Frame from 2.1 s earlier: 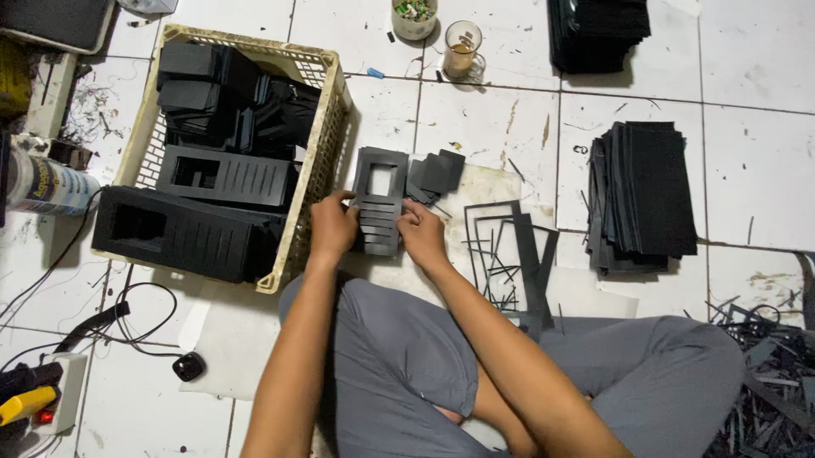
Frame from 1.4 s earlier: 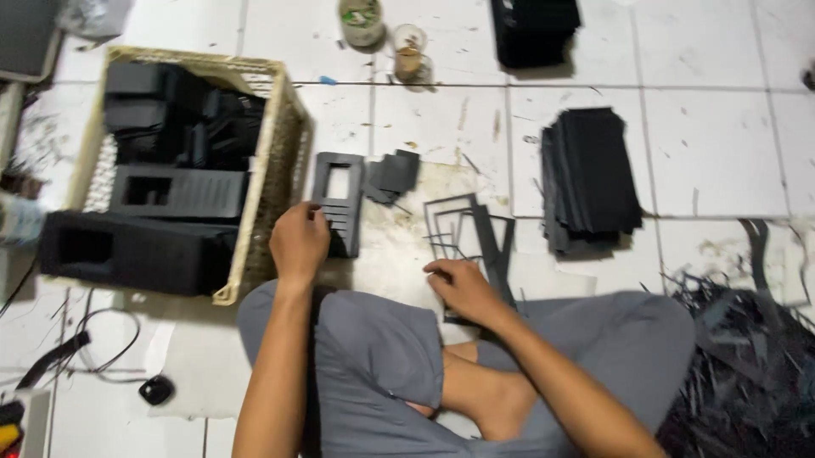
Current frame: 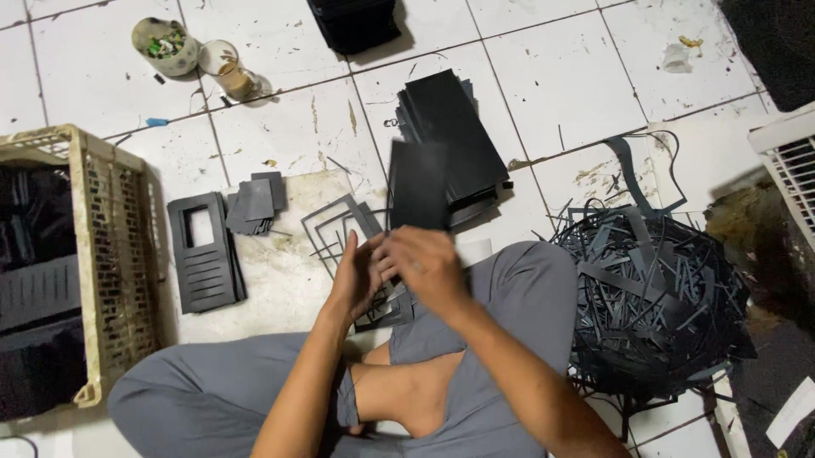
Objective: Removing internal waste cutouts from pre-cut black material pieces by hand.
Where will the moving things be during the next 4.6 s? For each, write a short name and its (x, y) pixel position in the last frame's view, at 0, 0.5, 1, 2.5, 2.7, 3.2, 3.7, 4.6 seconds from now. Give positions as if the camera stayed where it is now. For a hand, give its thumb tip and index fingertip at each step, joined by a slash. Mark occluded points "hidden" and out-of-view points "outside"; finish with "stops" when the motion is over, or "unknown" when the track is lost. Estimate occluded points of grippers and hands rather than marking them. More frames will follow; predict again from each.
black pre-cut slotted sheet: (419, 197) (356, 256) (343, 263) (352, 284) (348, 288) (349, 285) (351, 296) (343, 298)
left hand: (351, 229)/(387, 231) (331, 261)/(340, 250) (327, 260)/(339, 252) (349, 263)/(349, 260) (345, 258)/(347, 266) (343, 255)/(348, 263) (353, 265)/(350, 270) (320, 243)/(342, 268)
right hand: (392, 248)/(386, 247) (352, 287)/(354, 249) (352, 292)/(351, 290) (384, 246)/(386, 266) (373, 236)/(361, 249) (378, 235)/(364, 236) (365, 244)/(362, 245) (351, 271)/(354, 272)

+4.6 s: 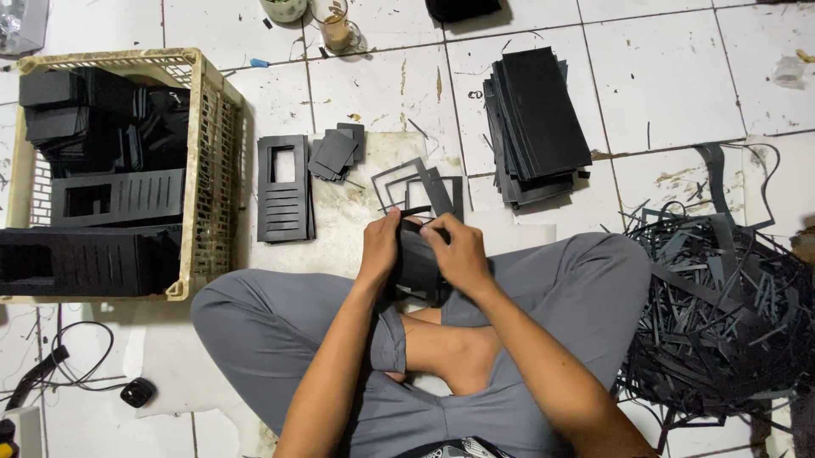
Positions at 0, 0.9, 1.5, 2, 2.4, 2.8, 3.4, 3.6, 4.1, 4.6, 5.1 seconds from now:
black pre-cut slotted sheet: (418, 254) (444, 233) (486, 209) (517, 191) (521, 194) (570, 190) (428, 220) (403, 225) (417, 235) stops
thin black rectangular border offcut: hidden hidden (444, 245) (452, 247) (450, 253) (454, 253) (460, 230) stops
left hand: (398, 203)/(413, 230) (388, 202)/(374, 198) (438, 252)/(412, 267) (419, 231)/(409, 263) (407, 230)/(404, 264) (446, 260)/(430, 233) (371, 212)/(415, 198) (389, 218)/(403, 219) (426, 235)/(423, 237) (421, 224)/(419, 225) (426, 237)/(423, 235)
right hand: (424, 233)/(426, 235) (478, 202)/(475, 207) (538, 176)/(536, 179) (580, 182)/(576, 187) (580, 190)/(576, 195) (638, 188)/(630, 193) (467, 237)/(469, 242) (453, 248)/(460, 227) (429, 246)/(431, 241) (438, 239)/(435, 237) (433, 244)/(434, 243)

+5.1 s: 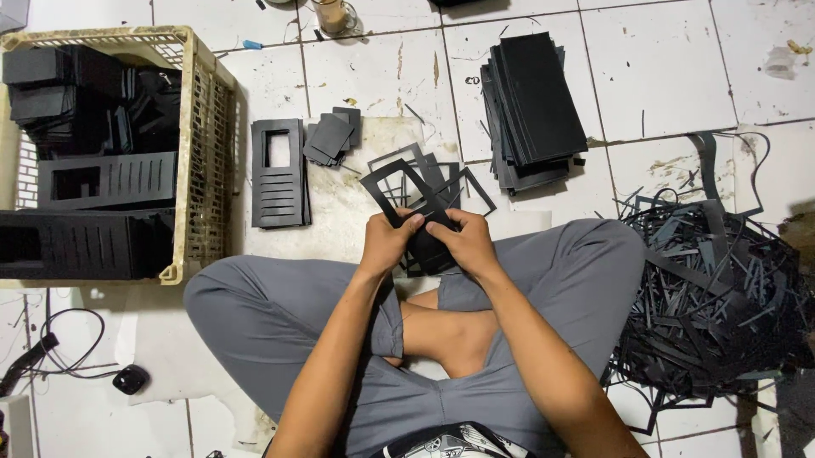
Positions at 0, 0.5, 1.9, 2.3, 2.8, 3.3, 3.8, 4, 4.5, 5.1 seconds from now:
black pre-cut slotted sheet: (415, 216) (415, 217) (414, 204) (420, 215) (412, 201) (415, 199) (413, 200) (412, 193) (416, 209) (413, 199)
left hand: (423, 220)/(420, 218) (415, 214)/(413, 215) (415, 211)/(413, 207) (415, 213)/(411, 214) (419, 212)/(422, 216) (411, 205)/(410, 212) (421, 216)/(419, 216) (423, 218)/(421, 221) (424, 215)/(418, 216) (417, 209)/(411, 208)
right hand: (429, 227)/(430, 226) (425, 223)/(424, 218) (438, 212)/(433, 216) (427, 220)/(431, 215) (437, 218)/(436, 221) (430, 221)/(431, 211) (434, 221)/(435, 207) (440, 220)/(438, 210) (435, 219)/(433, 217) (435, 214)/(435, 204)

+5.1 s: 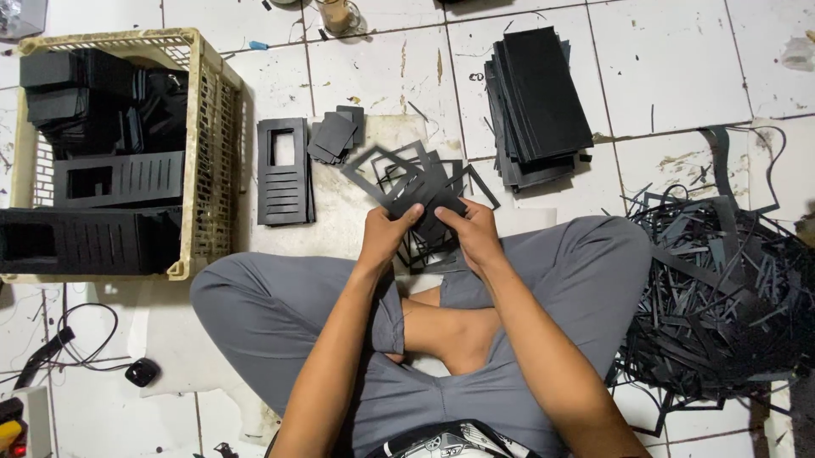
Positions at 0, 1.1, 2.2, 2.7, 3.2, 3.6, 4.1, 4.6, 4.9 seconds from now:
black pre-cut slotted sheet: (415, 198) (403, 195) (405, 192) stops
left hand: (419, 209)/(413, 208) (420, 212)/(420, 205) (415, 210)/(410, 200) (391, 194)/(403, 214) (399, 198)/(411, 202) (417, 219)/(414, 201) (404, 206)/(404, 198) (419, 215)/(412, 199) (418, 213)/(412, 197)
right hand: (436, 213)/(437, 203) (436, 215)/(433, 211) (436, 213)/(442, 187) (439, 200)/(442, 191) (434, 206)/(433, 194) (428, 207)/(433, 203) (403, 243)/(409, 246) (433, 207)/(433, 192) (427, 213)/(426, 211)

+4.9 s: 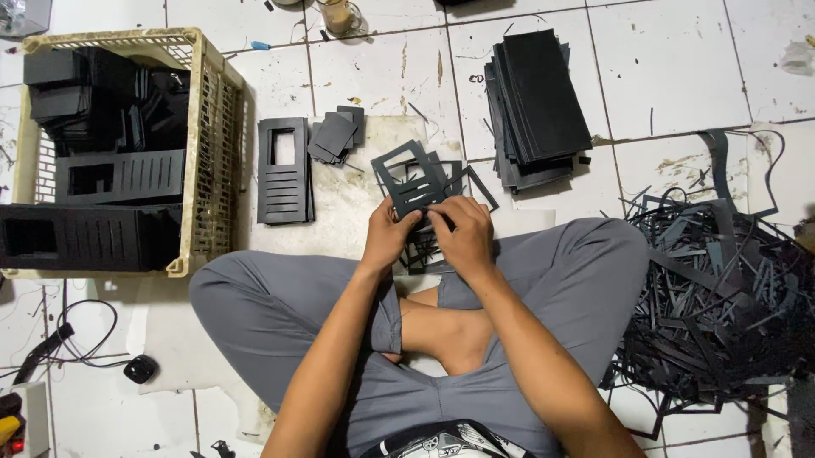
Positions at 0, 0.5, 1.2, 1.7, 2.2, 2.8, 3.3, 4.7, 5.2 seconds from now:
black pre-cut slotted sheet: (413, 188) (403, 185) (410, 188) (411, 182) (419, 179) (411, 179) (444, 208) (292, 173) (292, 173)
thin black rectangular border offcut: (457, 211) (457, 211) (457, 211) (457, 211) (457, 211) (457, 211) (457, 211) (415, 224) (451, 237)
left hand: (421, 213)/(415, 197) (404, 201)/(401, 190) (413, 209)/(407, 186) (415, 209)/(405, 179) (402, 197)/(406, 177) (388, 194)/(394, 175) (400, 200)/(400, 178) unknown
right hand: (430, 213)/(429, 211) (441, 227)/(440, 233) (417, 239)/(413, 242) (436, 215)/(437, 195) (419, 220)/(424, 202) (415, 253)/(416, 251) (456, 204)/(450, 193) (452, 235)/(445, 222) (491, 231)/(482, 221)

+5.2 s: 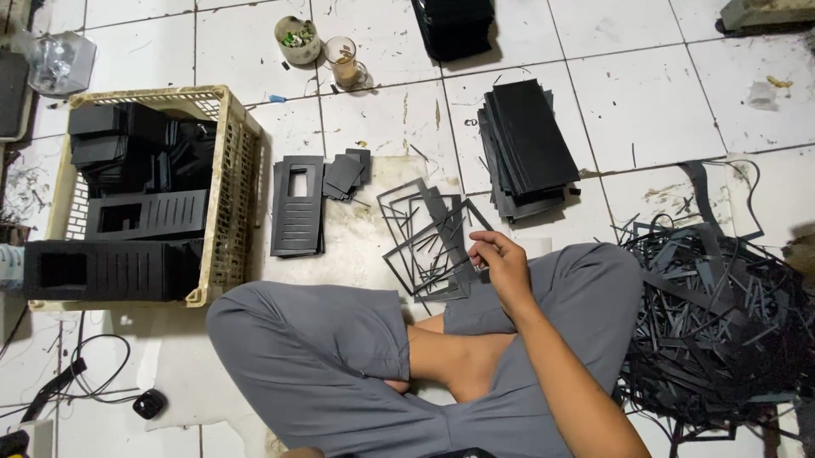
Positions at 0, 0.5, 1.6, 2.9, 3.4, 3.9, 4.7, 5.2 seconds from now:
thin black rectangular border offcut: (439, 247) (436, 247) (442, 196) stops
black pre-cut rectangular sheet: (534, 135) (534, 135) (518, 127) (413, 238) (421, 237) (409, 236) (390, 232) (412, 234)
black pre-cut rectangular sheet: hidden hidden hidden hidden hidden (439, 239) (440, 212) (441, 201)
right hand: (479, 246)/(470, 237) (469, 245)/(469, 251) (515, 192)/(524, 156) (437, 227)/(434, 224) (437, 226)/(439, 220) (453, 223)/(452, 214) (455, 217)/(467, 195) (420, 230)/(417, 226)

